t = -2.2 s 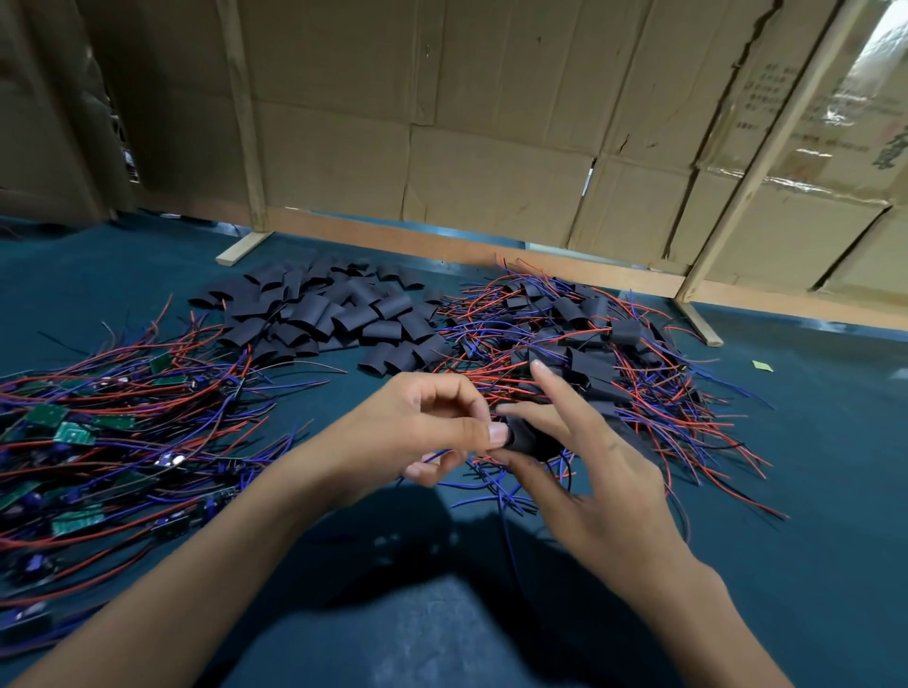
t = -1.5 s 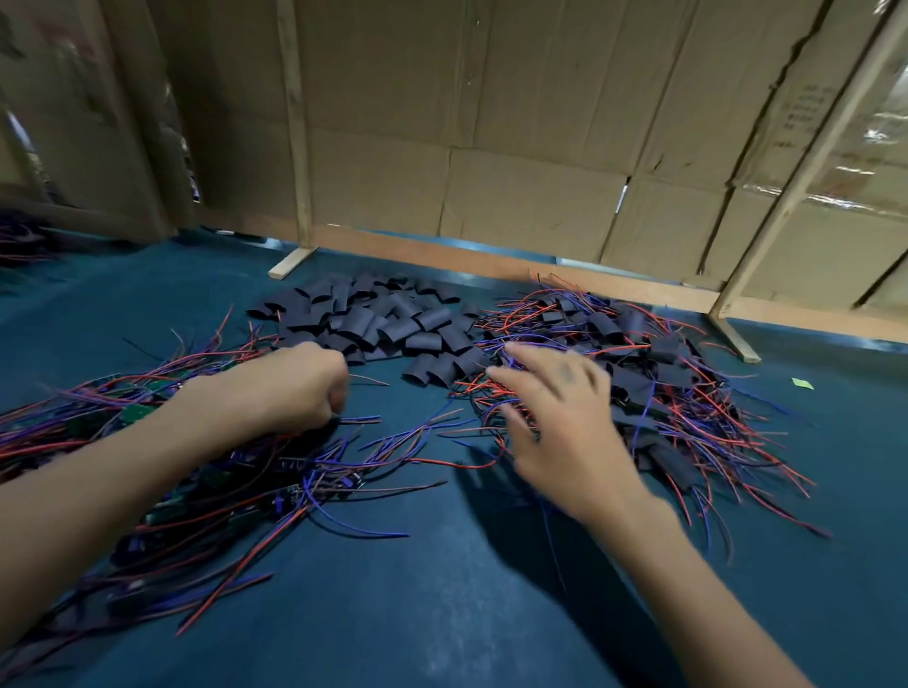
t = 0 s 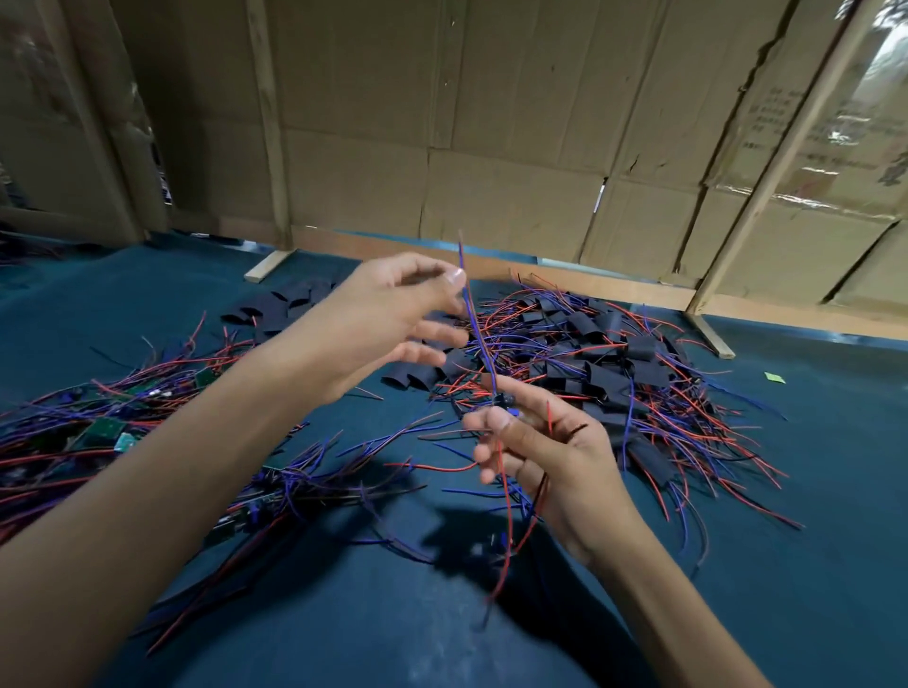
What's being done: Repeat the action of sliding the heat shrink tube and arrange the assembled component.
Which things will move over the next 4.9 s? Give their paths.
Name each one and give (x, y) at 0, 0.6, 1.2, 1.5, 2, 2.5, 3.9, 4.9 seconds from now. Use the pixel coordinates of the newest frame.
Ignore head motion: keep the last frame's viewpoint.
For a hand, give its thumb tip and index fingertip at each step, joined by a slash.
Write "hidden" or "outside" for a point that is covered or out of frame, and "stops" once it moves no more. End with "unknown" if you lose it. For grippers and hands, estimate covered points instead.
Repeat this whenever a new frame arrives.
small circuit board with red and blue wires: (504, 410) (516, 428) (600, 405) (646, 384) (590, 456) (560, 482) (513, 435) hidden
black heat shrink tube: hidden hidden hidden (377, 395) (427, 350) (423, 365) (499, 409) hidden
small circuit board with red and blue wires: hidden (500, 545) (500, 545) (500, 545) (500, 545) (500, 545) (500, 545) (494, 458)
left hand: (464, 278)/(464, 290) (474, 331)/(481, 346) (424, 380)/(402, 370) (394, 395)/(382, 378) (419, 346)/(418, 339) (412, 358)/(414, 355) (494, 418)/(502, 390) (522, 465)/(526, 443)
right hand: (492, 420)/(481, 386) (515, 401)/(496, 403) (610, 372)/(600, 365) (657, 359)/(647, 358) (560, 438)/(558, 449) (531, 467)/(533, 477) (511, 445)/(509, 385) (592, 392)/(597, 358)

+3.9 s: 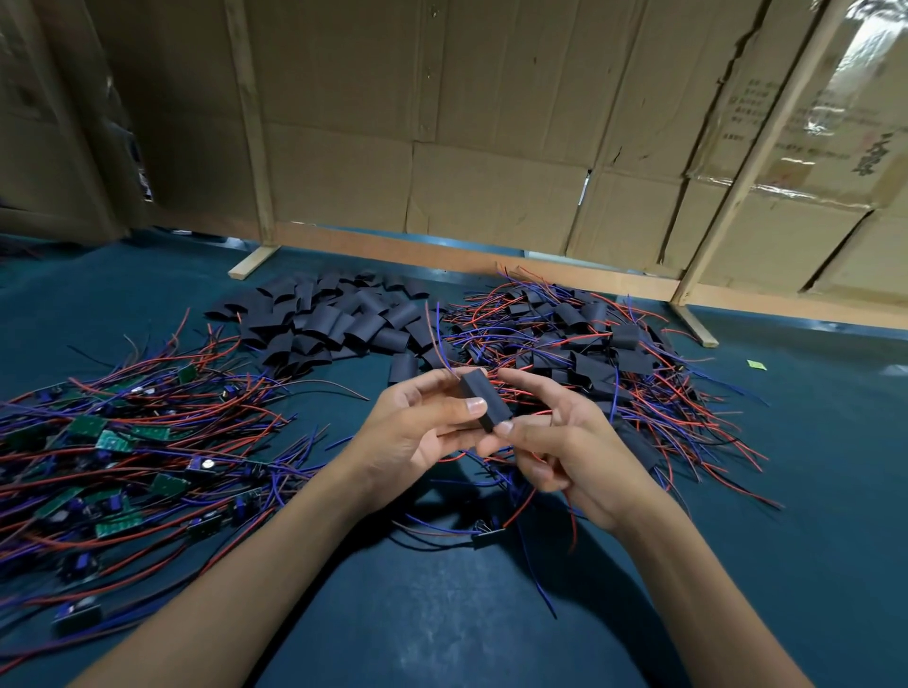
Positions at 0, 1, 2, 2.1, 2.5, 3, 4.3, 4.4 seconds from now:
black heat shrink tube: (485, 399) hidden (612, 349) stops
small circuit board with red and blue wires: (487, 533) (479, 446) (488, 410) (497, 408) (529, 453) (533, 445) (520, 412) (519, 412)
left hand: (480, 407)/(488, 380) (508, 453)/(512, 431) (428, 380)/(408, 349) (423, 385)/(407, 354) (393, 378)/(384, 374) (378, 376)/(358, 375) (396, 346)/(413, 360) (395, 346)/(412, 360)
right hand: (497, 433)/(495, 375) (576, 379)/(580, 345) (488, 422)/(492, 408) (499, 422)/(492, 396) (527, 463)/(510, 448) (545, 446)/(516, 455) (516, 403)/(510, 392) (518, 402)/(511, 391)

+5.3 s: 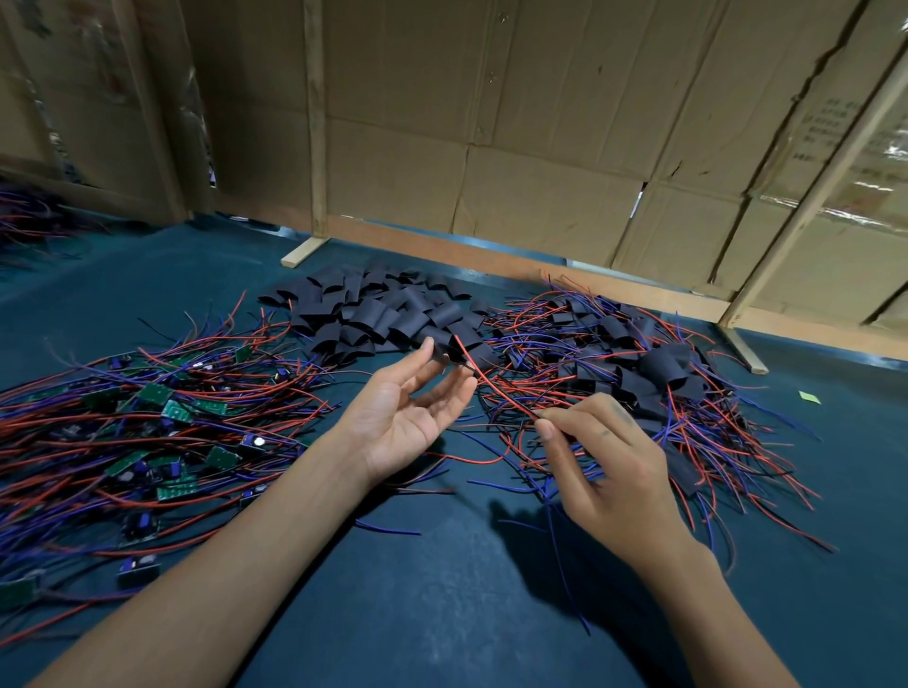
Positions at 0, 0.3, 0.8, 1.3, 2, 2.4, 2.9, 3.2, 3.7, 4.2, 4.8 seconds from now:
small circuit board with red and blue wires: (559, 433) (556, 436) (552, 442) (548, 433) (535, 413) (522, 405) (527, 418) (526, 407) (525, 407) (532, 406) (524, 413)
black heat shrink tube: (450, 356) (454, 353) (448, 355) (468, 366) (504, 388) (507, 397) (512, 404) (512, 404) (512, 399) (510, 400) (510, 407)
left hand: (443, 343)/(457, 359) (448, 344)/(460, 355) (445, 344)/(461, 359) (466, 349)/(459, 351) (510, 391)/(514, 385) (508, 388)/(516, 396) (519, 395)/(526, 401) (512, 395)/(515, 401) (514, 388)/(518, 400) (510, 392)/(517, 403) (516, 398)/(524, 413)
right hand: (551, 425)/(545, 414) (545, 426)/(541, 422) (543, 430)/(537, 426) (539, 423)/(530, 403) (521, 427)/(538, 401) (534, 423)/(536, 396) (542, 419)/(538, 400) (542, 419)/(544, 397) (544, 418)/(547, 396) (544, 418)/(552, 396) (535, 427)/(536, 406)

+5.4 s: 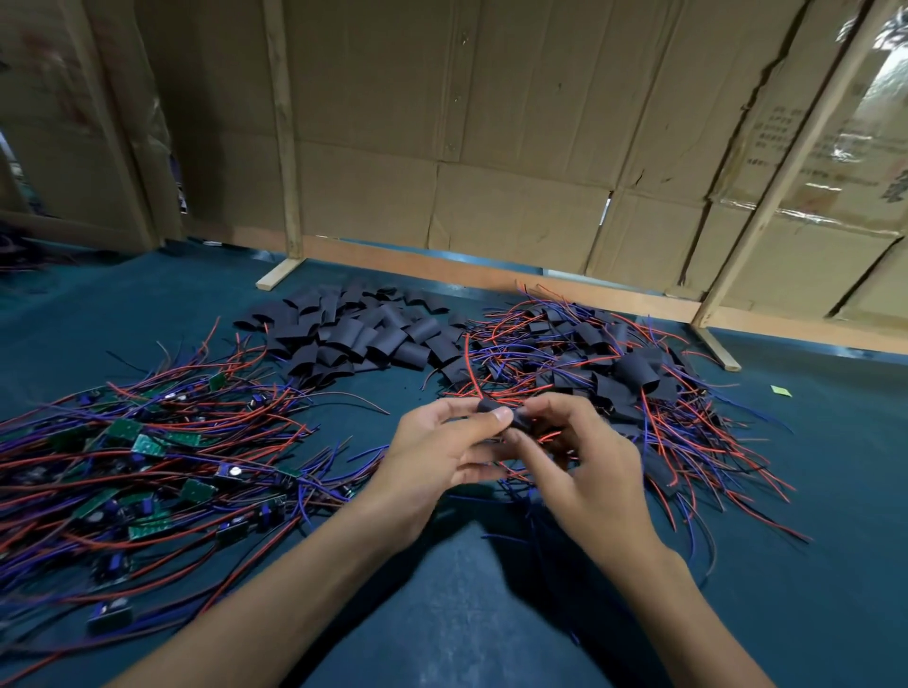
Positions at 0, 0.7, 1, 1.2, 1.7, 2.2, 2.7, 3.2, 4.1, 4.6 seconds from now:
small circuit board with red and blue wires: hidden hidden (354, 414) (463, 428) (529, 398) (562, 396) (607, 383) (632, 381) (632, 390) (625, 392)
black heat shrink tube: hidden hidden hidden hidden hidden hidden hidden (423, 365) (488, 443) (492, 445)
left hand: (508, 414)/(502, 413) (274, 385)/(275, 373) (424, 306)/(433, 323) (493, 306)/(504, 322) (509, 421)/(501, 440) (490, 381)/(490, 406) (284, 351)/(311, 340) (441, 399)/(430, 366) (498, 461)/(496, 434) (501, 462)/(498, 427)
right hand: (512, 433)/(526, 407) (594, 411)/(575, 397) (522, 428)/(513, 411) (486, 444)/(490, 385) (549, 399)/(575, 399) (556, 395)/(547, 404) (579, 388)/(565, 367) (602, 380)/(591, 363) (615, 385)/(614, 389) (591, 394)/(587, 395)

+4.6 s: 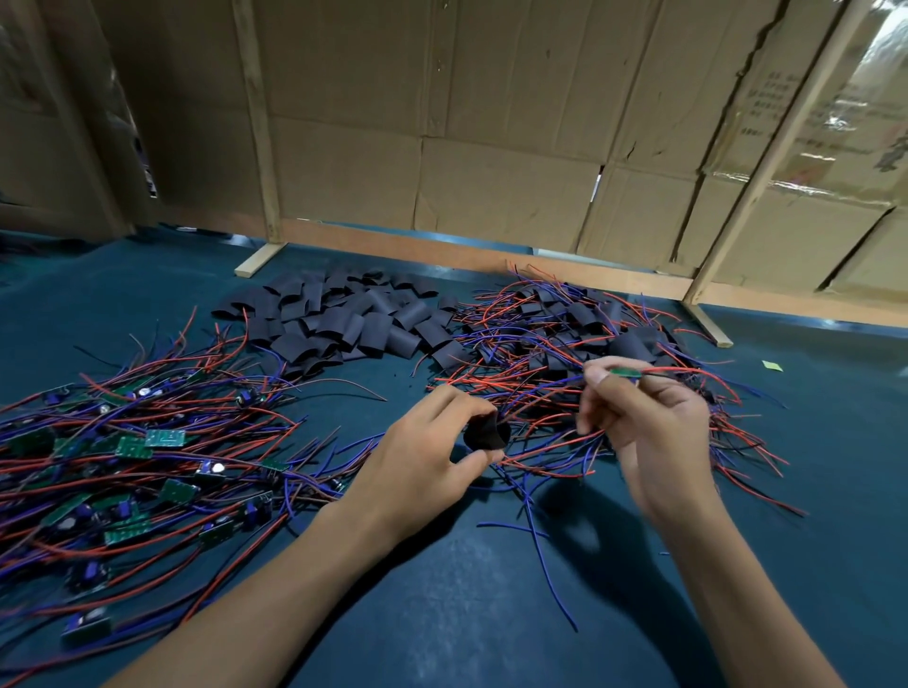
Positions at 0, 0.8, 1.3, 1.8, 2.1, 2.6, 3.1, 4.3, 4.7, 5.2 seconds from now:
small circuit board with red and blue wires: (623, 373) (510, 411) (509, 409) (503, 411) (504, 408) (669, 377) hidden hidden hidden hidden
black heat shrink tube: (487, 431) (479, 408) (475, 408) (475, 416) (479, 417) (669, 377) (641, 353) stops
black heat shrink tube: hidden hidden hidden hidden hidden hidden hidden (488, 436) (524, 421) (538, 402)
left hand: (496, 448)/(492, 413) (476, 415)/(476, 373) (476, 415)/(475, 375) (474, 424)/(478, 383) (486, 424)/(482, 378) (435, 408)/(425, 345) (375, 328)/(370, 292) (515, 485)/(498, 397) (292, 445)/(283, 428) (299, 500)/(294, 460)
right hand: (588, 377)/(584, 377) (510, 416)/(523, 392) (517, 417)/(537, 390) (501, 422)/(516, 405) (495, 420)/(508, 395) (689, 365)/(722, 383) (665, 368)/(661, 355) (484, 435)/(463, 420) (516, 416)/(507, 408) (529, 400)/(523, 397)

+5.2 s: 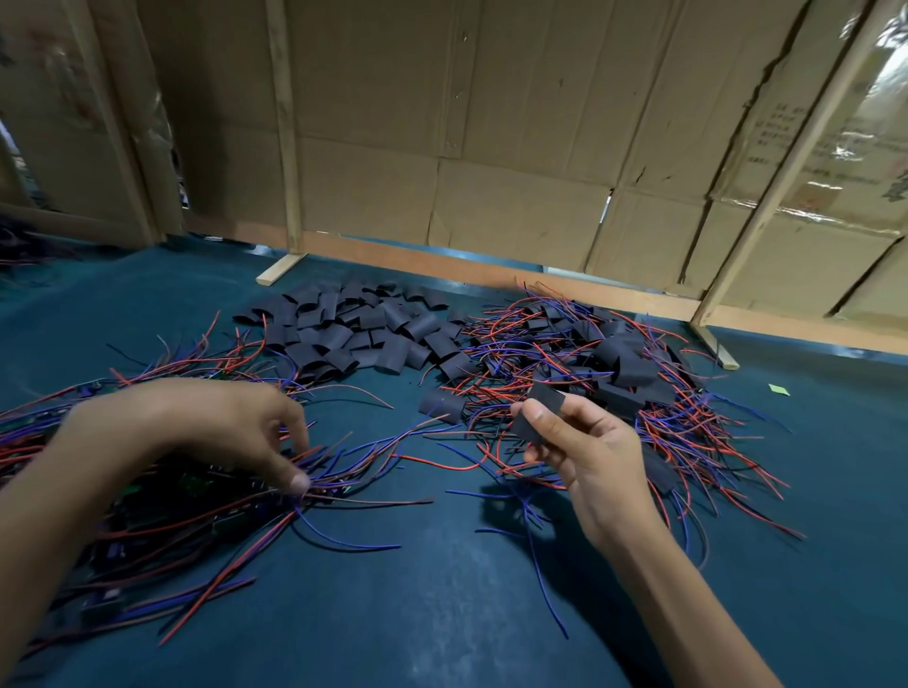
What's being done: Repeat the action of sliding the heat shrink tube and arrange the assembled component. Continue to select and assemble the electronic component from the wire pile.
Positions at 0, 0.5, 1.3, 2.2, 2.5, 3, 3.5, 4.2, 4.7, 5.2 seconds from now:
black heat shrink tube: (538, 413) (513, 426) (534, 422) (584, 395) (627, 388) (643, 397) (655, 397) stops
small circuit board with red and blue wires: hidden (270, 492) (392, 317) (513, 398) (499, 393) (502, 383) (508, 398) (518, 403) (524, 414) (529, 421)
left hand: (308, 496)/(305, 459) (265, 507)/(257, 477) (373, 326)/(377, 323) (514, 411)/(500, 387) (498, 399)/(484, 383) (505, 385)/(484, 374) (507, 403)/(493, 389) (519, 407)/(503, 391) (527, 417)/(509, 399) (533, 423)/(514, 406)
right hand: (529, 410)/(524, 407) (505, 427)/(502, 410) (525, 420)/(524, 416) (587, 383)/(577, 391) (653, 371)/(619, 374) (660, 376)/(642, 379) (674, 375)/(657, 386) stops

